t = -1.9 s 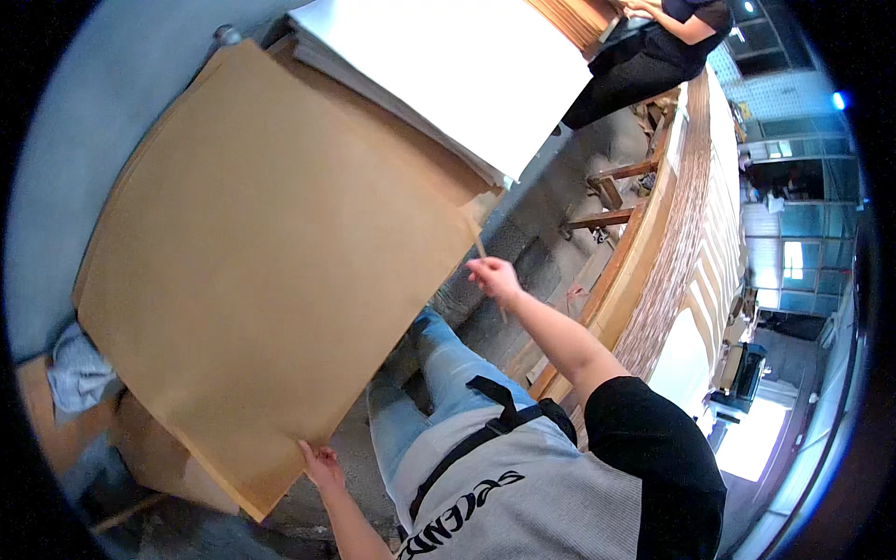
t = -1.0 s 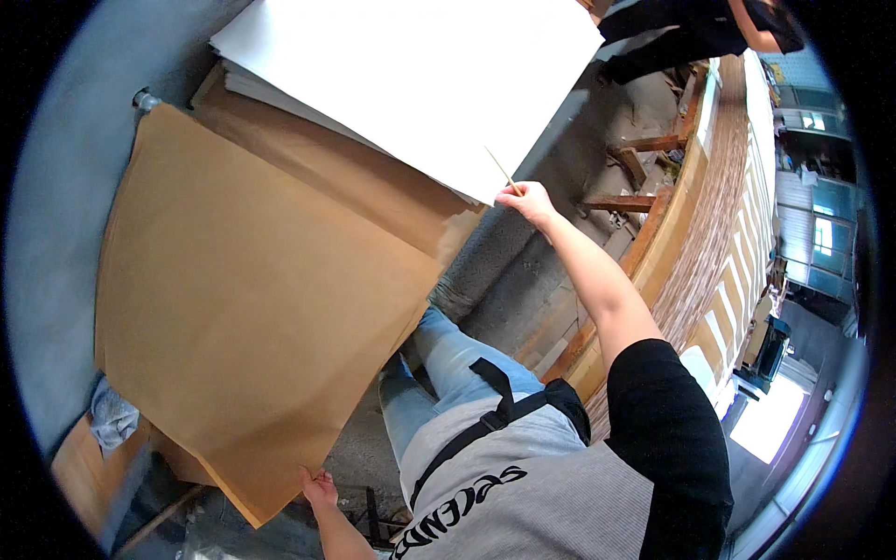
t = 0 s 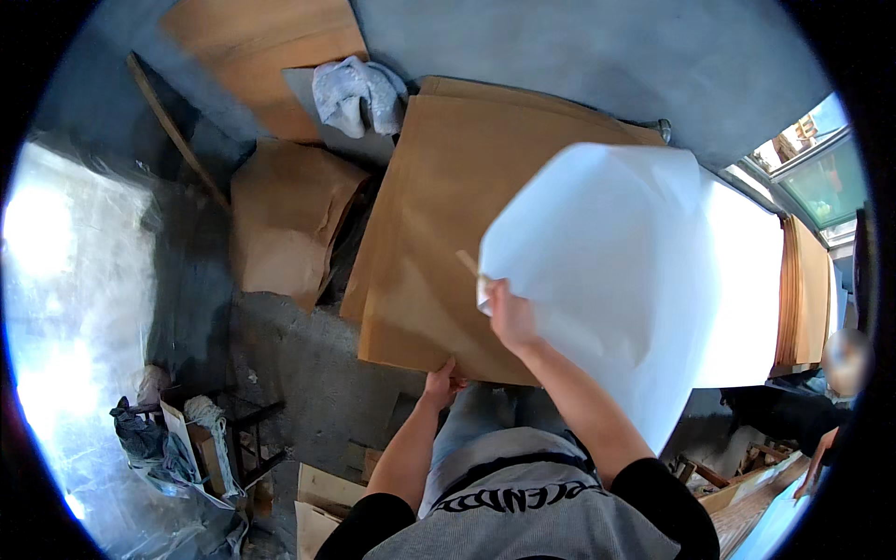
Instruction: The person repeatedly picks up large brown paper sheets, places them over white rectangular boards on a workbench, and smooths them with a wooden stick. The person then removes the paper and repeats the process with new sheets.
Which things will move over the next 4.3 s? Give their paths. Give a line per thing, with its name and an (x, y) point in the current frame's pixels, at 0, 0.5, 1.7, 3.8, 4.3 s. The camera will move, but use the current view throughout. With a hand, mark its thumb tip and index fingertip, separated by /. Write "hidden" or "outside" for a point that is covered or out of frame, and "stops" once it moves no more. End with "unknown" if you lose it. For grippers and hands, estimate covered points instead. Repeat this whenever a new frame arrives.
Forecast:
thin wooden stick: (483, 281) (445, 336) (640, 374) (610, 400) (614, 404)
bunch of brown paper sheets: (448, 231) (385, 351) (508, 373) (388, 247) (427, 245)
large white sheet: (609, 273) (536, 236) (531, 247) (561, 274) (586, 277)
left hand: (453, 358)/(458, 364) (452, 361)/(459, 368) (428, 366)/(427, 369) (409, 349)/(415, 357) (387, 355)/(390, 359)
right hand: (493, 295)/(496, 288) (446, 340)/(451, 335) (644, 347)/(638, 354) (606, 386)/(598, 396) (609, 388)/(598, 398)

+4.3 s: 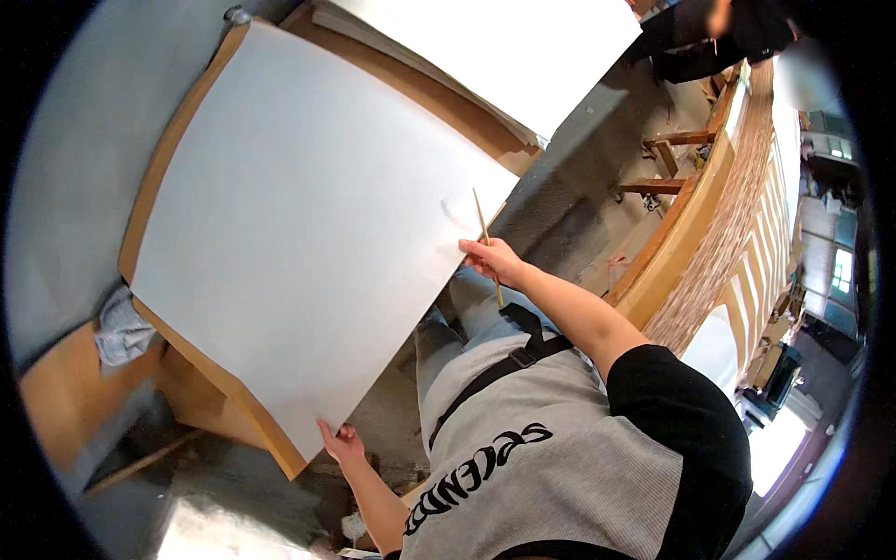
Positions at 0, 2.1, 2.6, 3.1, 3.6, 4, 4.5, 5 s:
thin wooden stick: (489, 246) hidden (510, 470) (493, 451) (493, 462) (496, 466) (496, 462) (494, 459)
bunch of brown paper sheets: (224, 381) (679, 545) (721, 372) (714, 354) (712, 354) (707, 346) (707, 346) (709, 353)
large white sheet: (308, 231) hidden (608, 425) (604, 410) (606, 414) (605, 411) stops
right hand: (464, 244)/(469, 258) outside (522, 483)/(521, 476) (507, 466)/(506, 458) stops

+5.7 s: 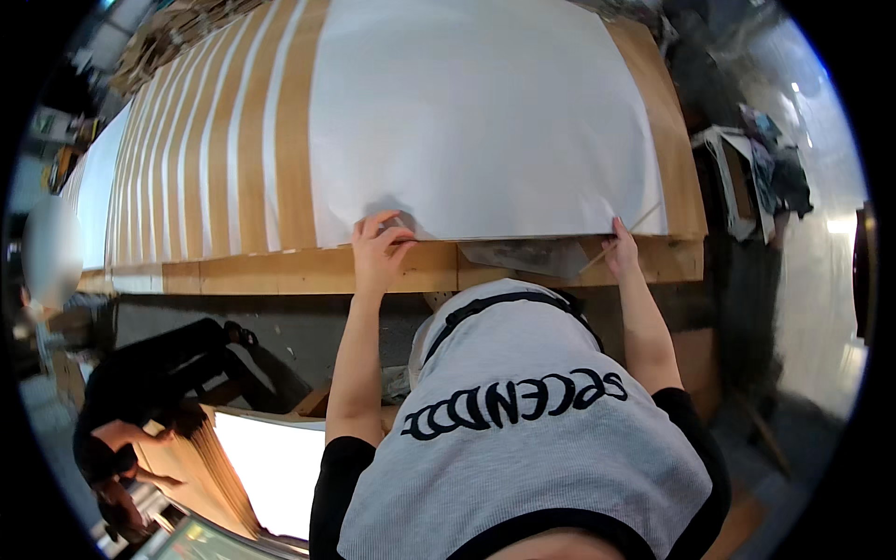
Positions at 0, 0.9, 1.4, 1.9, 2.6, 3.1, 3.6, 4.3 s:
thin wooden stick: (619, 238) (619, 251) (643, 231) (545, 254) (536, 436) (618, 465) (623, 472) (590, 487)
bunch of brown paper sheets: hidden hidden hidden (484, 505) (484, 505) (607, 514) (614, 512) (590, 504)
left hand: (411, 244)/(408, 237) (397, 244)/(398, 237) (398, 244)/(401, 238) (471, 316)/(468, 310) (600, 420)/(597, 419) (647, 411)/(646, 415) (661, 404)/(658, 405) (675, 377)/(672, 377)
right hand: (617, 220)/(610, 217) (616, 233)/(606, 236) (643, 232)/(640, 236) (546, 254)/(543, 252) (537, 437)/(533, 429) (620, 466)/(621, 464) (622, 474)/(623, 471) (600, 483)/(601, 479)

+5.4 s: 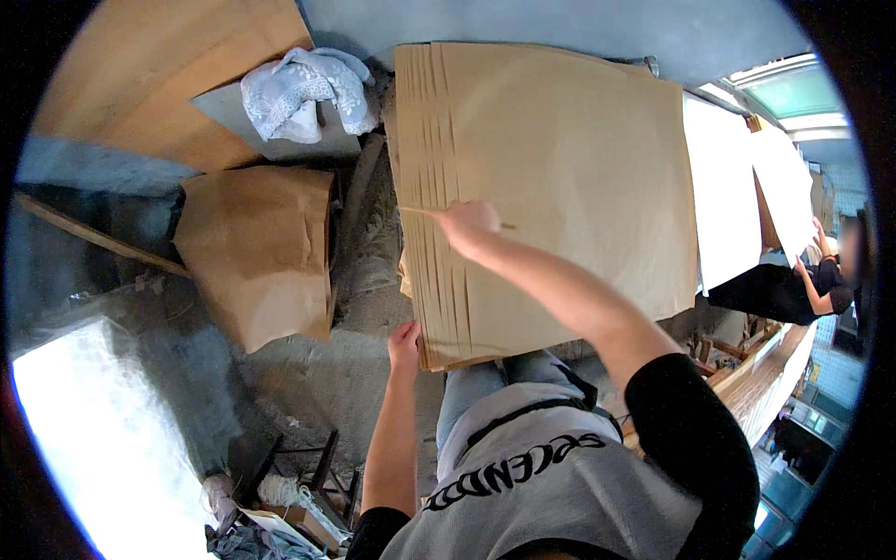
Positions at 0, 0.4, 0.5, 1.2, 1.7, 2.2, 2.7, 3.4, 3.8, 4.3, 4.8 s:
thin wooden stick: (459, 217) (491, 220) (455, 220) (519, 227) (512, 230) (565, 276) (537, 280) (546, 276) (513, 287) (523, 293) (560, 296)
bunch of brown paper sheets: (546, 203) (550, 197) (550, 198) (552, 202) (553, 206) (567, 210) (574, 208) (568, 203) (578, 205) (566, 217) (581, 243)
left hand: (418, 322)/(423, 322) (416, 323)/(422, 324) (417, 324)/(422, 324) (417, 326)/(421, 324) (412, 327)/(415, 327) (466, 308)/(460, 300) (488, 298)/(480, 301) (484, 297)/(478, 297) (460, 298)/(450, 293) (467, 303)/(462, 305) (468, 309)/(466, 305)
right hand: (458, 221)/(448, 215) (478, 225)/(460, 217) (454, 224)/(435, 216) (509, 229)/(486, 221) (508, 235)/(487, 225) (555, 272)/(553, 263) (543, 286)/(544, 285) (551, 283)/(551, 276) (515, 285)/(509, 277) (522, 296)/(517, 293) (563, 310)/(556, 315)

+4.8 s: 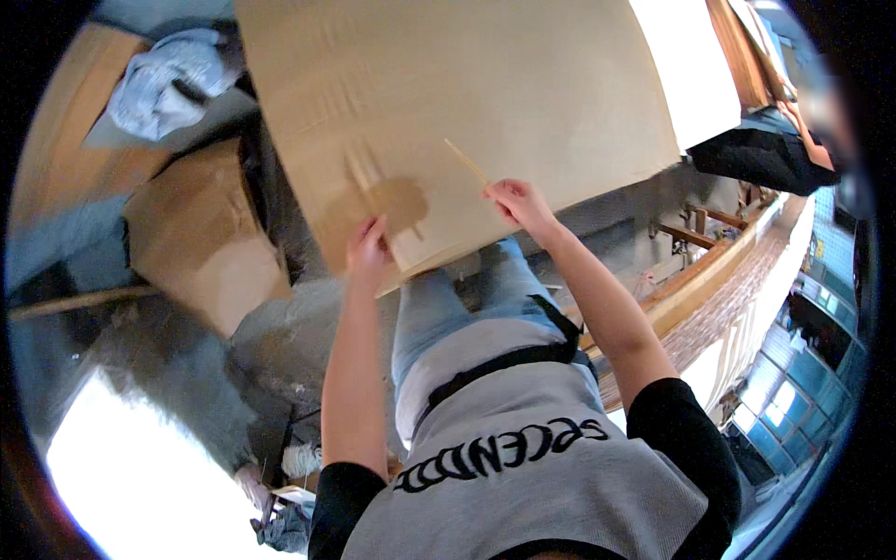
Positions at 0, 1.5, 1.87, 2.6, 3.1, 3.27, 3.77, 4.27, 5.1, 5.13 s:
thin wooden stick: (483, 179) hidden (616, 171) (598, 177) (618, 200) (661, 187) (677, 161) (701, 153) (434, 216) (429, 232)
bunch of brown paper sheets: (469, 105) (493, 82) (485, 96) (476, 89) (506, 83) (488, 90) (483, 86) (484, 79) (375, 58) (359, 63)
large white sheet: (689, 67) (689, 67) (689, 67) (689, 67) (689, 67) (689, 67) (689, 77) (684, 52) (571, 120) (547, 117)
left hand: (381, 222)/(382, 217) (433, 257)/(423, 250) (420, 222)/(427, 226) (412, 220)/(421, 225) (426, 235)/(432, 240) (433, 235)/(439, 238) (438, 242)/(438, 247) (455, 235)/(460, 240) (490, 230)/(496, 230) (491, 231)/(496, 229)
right hand: (489, 194)/(486, 202) (600, 190)/(597, 186) (605, 162)/(606, 174) (585, 163)/(584, 177) (612, 191)/(607, 202) (652, 187)/(647, 191) (669, 155)/(669, 158) (697, 137)/(697, 139) (449, 241)/(433, 233) (444, 249)/(429, 243)

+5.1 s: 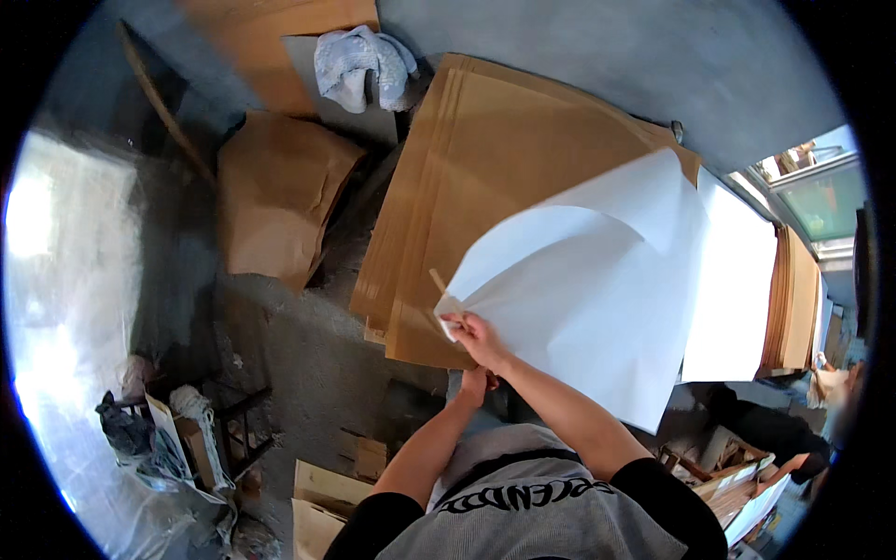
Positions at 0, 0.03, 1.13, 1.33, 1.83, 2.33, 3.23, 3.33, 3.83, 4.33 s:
thin wooden stick: (456, 308) (444, 318) (634, 368) (632, 363) (640, 408) (646, 415) (613, 400) (615, 398) (615, 395) (622, 393)
bunch of brown paper sheets: (497, 175) (485, 171) (561, 374) (562, 374) (403, 253) (409, 262) (411, 220) (414, 214) (418, 212) (428, 216)
large white sheet: (595, 287) (580, 277) (567, 249) (563, 252) (568, 275) (567, 288) (592, 274) (599, 277) stops
left hand: (487, 355)/(491, 359) (487, 357)/(491, 359) (451, 353)/(456, 361) (453, 359)/(455, 365) (421, 355)/(433, 358) (421, 347)/(434, 353) (402, 345)/(411, 356) (399, 343)/(407, 355) (387, 339)/(399, 349) (375, 339)/(388, 347)
right hand: (454, 333)/(447, 320) (445, 337)/(438, 325) (638, 349)/(636, 352) (637, 340)/(635, 347) (655, 378)/(649, 382) (661, 385)/(655, 390) (613, 388)/(604, 396) stops

